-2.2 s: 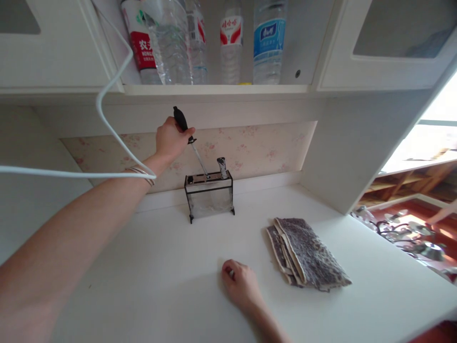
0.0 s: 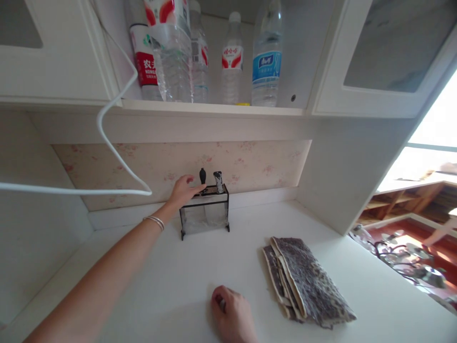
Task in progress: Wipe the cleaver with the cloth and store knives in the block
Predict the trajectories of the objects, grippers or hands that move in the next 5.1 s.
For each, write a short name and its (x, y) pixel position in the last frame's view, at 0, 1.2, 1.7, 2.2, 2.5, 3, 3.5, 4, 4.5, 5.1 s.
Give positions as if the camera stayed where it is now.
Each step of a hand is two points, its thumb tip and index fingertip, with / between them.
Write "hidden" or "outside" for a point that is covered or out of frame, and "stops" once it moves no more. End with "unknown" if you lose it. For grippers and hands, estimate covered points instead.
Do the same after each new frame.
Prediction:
black-handled sharpening steel: (204, 184) (204, 184) (235, 183) (257, 182) stops
metal knife block with black frame: (205, 211) (208, 210) (234, 207) (256, 205) stops
left hand: (203, 184)/(194, 179) (189, 193)/(192, 199) unknown
right hand: (218, 303)/(212, 304) (217, 302)/(211, 304) (218, 302)/(213, 302) (220, 298)/(215, 300) (218, 296)/(214, 299) (217, 311)/(213, 310) stops

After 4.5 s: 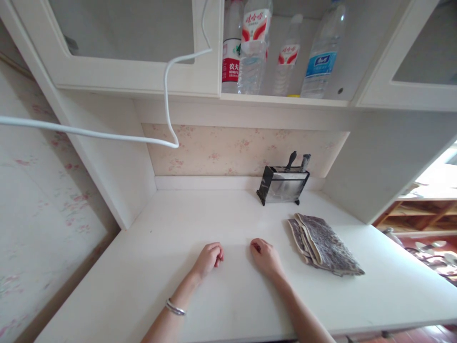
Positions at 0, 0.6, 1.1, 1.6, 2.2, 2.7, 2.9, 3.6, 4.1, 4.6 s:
left hand: (220, 253)/(221, 258) (219, 253)/(221, 257) (219, 253)/(221, 257) (219, 253)/(221, 257) (218, 252)/(220, 255) (217, 251)/(220, 254) (218, 250)/(220, 254) (218, 250)/(221, 252) (218, 247)/(218, 245) (218, 246)/(216, 244)

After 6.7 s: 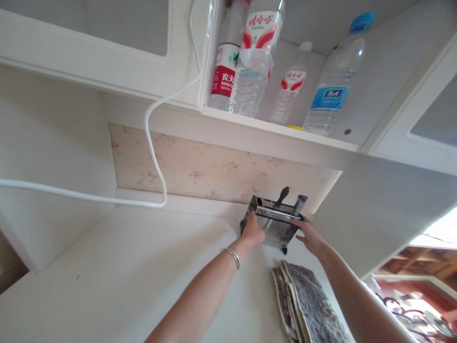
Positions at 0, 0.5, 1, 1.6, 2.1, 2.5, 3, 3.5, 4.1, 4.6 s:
black-handled sharpening steel: (278, 203) (247, 197) (206, 193) (206, 191) (207, 184) (210, 163) (209, 155) (158, 225) outside outside
metal knife block with black frame: (273, 226) (243, 221) (203, 218) stops
right hand: (291, 218)/(294, 212) (260, 220)/(263, 209) (222, 220)/(223, 204) (210, 295)/(206, 286) (209, 338)/(196, 342) (210, 335)/(199, 342) (209, 335)/(197, 342) (207, 340)/outside (199, 338)/(191, 342) (200, 318)/(194, 310)

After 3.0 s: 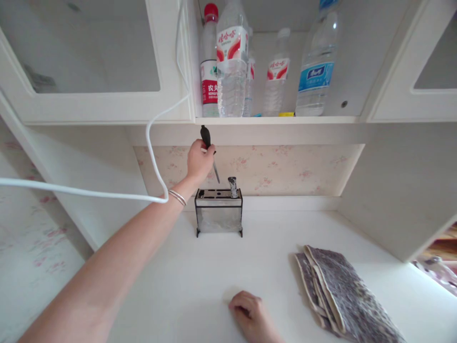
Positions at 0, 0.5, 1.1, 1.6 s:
black-handled sharpening steel: (211, 155) (180, 218) (123, 309) (109, 311)
left hand: (212, 145)/(210, 145) (177, 234)/(187, 232) outside/(124, 331) (84, 341)/(106, 319)
right hand: (236, 306)/(227, 311) (235, 310)/(225, 316) (228, 309)/(223, 312) (227, 292)/(222, 287)

